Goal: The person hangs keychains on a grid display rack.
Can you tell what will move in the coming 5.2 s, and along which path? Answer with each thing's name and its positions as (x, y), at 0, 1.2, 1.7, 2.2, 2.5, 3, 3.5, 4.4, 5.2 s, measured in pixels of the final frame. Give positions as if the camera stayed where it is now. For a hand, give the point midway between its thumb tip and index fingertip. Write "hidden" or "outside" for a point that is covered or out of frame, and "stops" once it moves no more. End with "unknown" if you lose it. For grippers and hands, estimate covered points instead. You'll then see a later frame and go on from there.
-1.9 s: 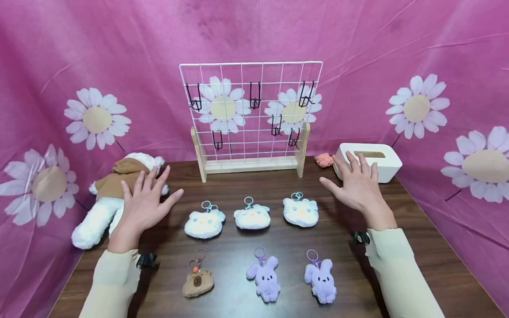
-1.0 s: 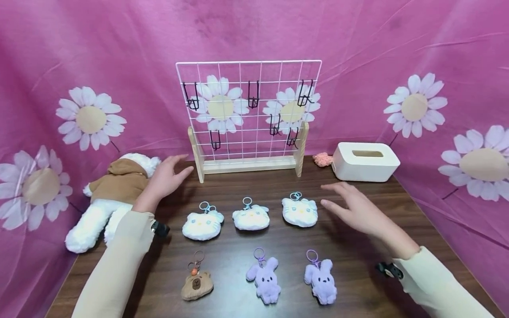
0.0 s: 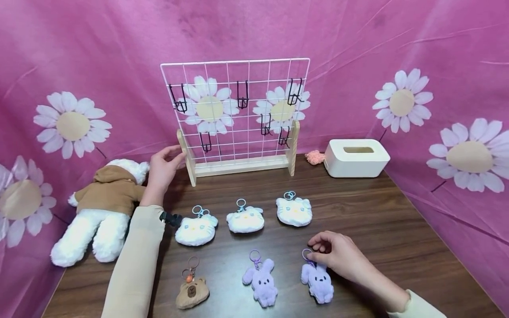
purple plush bunny keychain: (318, 281) (318, 281) (319, 280) (317, 278) (315, 272) (312, 260) (310, 246) (303, 217) (297, 193)
right hand: (313, 255) (313, 258) (314, 256) (319, 250) (321, 246) (321, 238) (322, 228) (319, 202) (313, 177)

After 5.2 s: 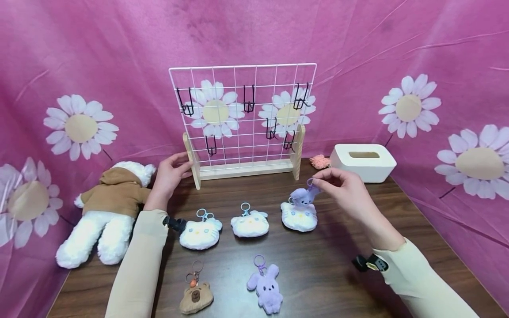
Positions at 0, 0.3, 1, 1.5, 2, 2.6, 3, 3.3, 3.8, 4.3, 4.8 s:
purple plush bunny keychain: (303, 197) (302, 191) (294, 172) (289, 169) (286, 168) (287, 164) stops
right hand: (319, 181) (317, 173) (307, 155) (302, 149) (298, 149) (299, 145) (299, 144) (299, 144) (300, 144) (302, 145) (305, 152)

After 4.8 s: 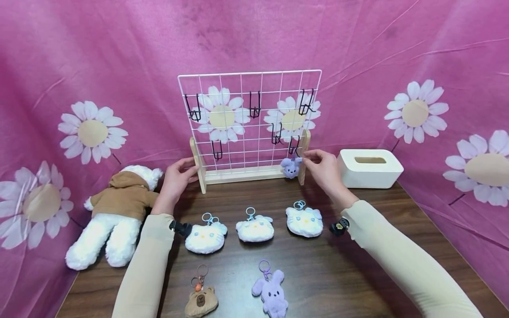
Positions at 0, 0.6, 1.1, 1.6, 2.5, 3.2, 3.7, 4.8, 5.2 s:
right hand: (310, 156) (300, 184) (300, 195) (303, 199) (304, 207) (305, 207) (304, 207) (302, 195) (302, 190)

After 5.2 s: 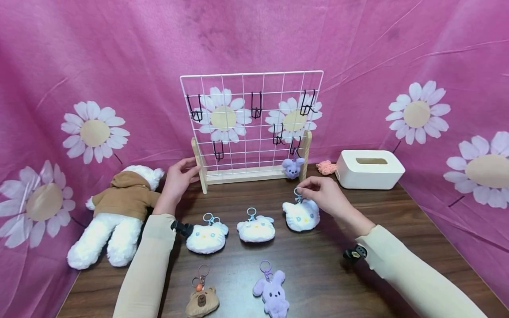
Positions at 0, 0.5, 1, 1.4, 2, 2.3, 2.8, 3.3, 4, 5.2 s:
white plush cat keychain: (301, 215) (298, 209) (292, 200) (291, 198) (288, 185) (284, 177) (283, 169) (284, 168) (281, 165) (278, 162)
right hand: (303, 191) (303, 187) (301, 184) (298, 179) (296, 165) (294, 158) (292, 147) (293, 144) (291, 144) (288, 139)

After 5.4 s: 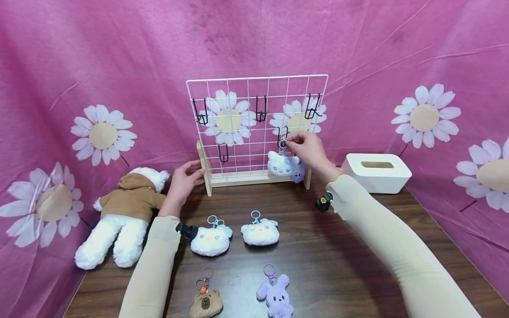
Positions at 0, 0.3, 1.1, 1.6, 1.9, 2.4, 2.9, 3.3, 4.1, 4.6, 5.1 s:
right hand: (293, 141) (293, 141) (302, 148) (306, 172) (296, 203) (282, 243) (275, 267) (272, 272) stops

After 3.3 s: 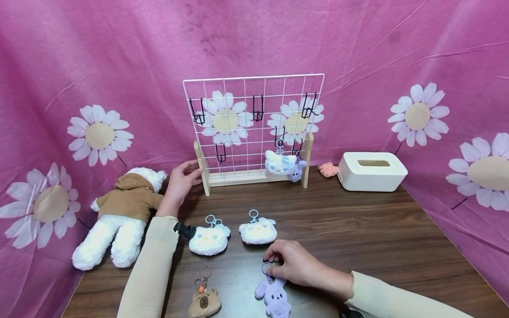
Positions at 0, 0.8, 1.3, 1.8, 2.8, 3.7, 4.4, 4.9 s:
purple plush bunny keychain: (274, 297) (274, 297) (274, 297) (275, 296) (273, 292) (265, 254) (250, 237) (243, 221)
right hand: (270, 271) (271, 272) (271, 273) (271, 273) (273, 268) (272, 244) (256, 221) (247, 203)

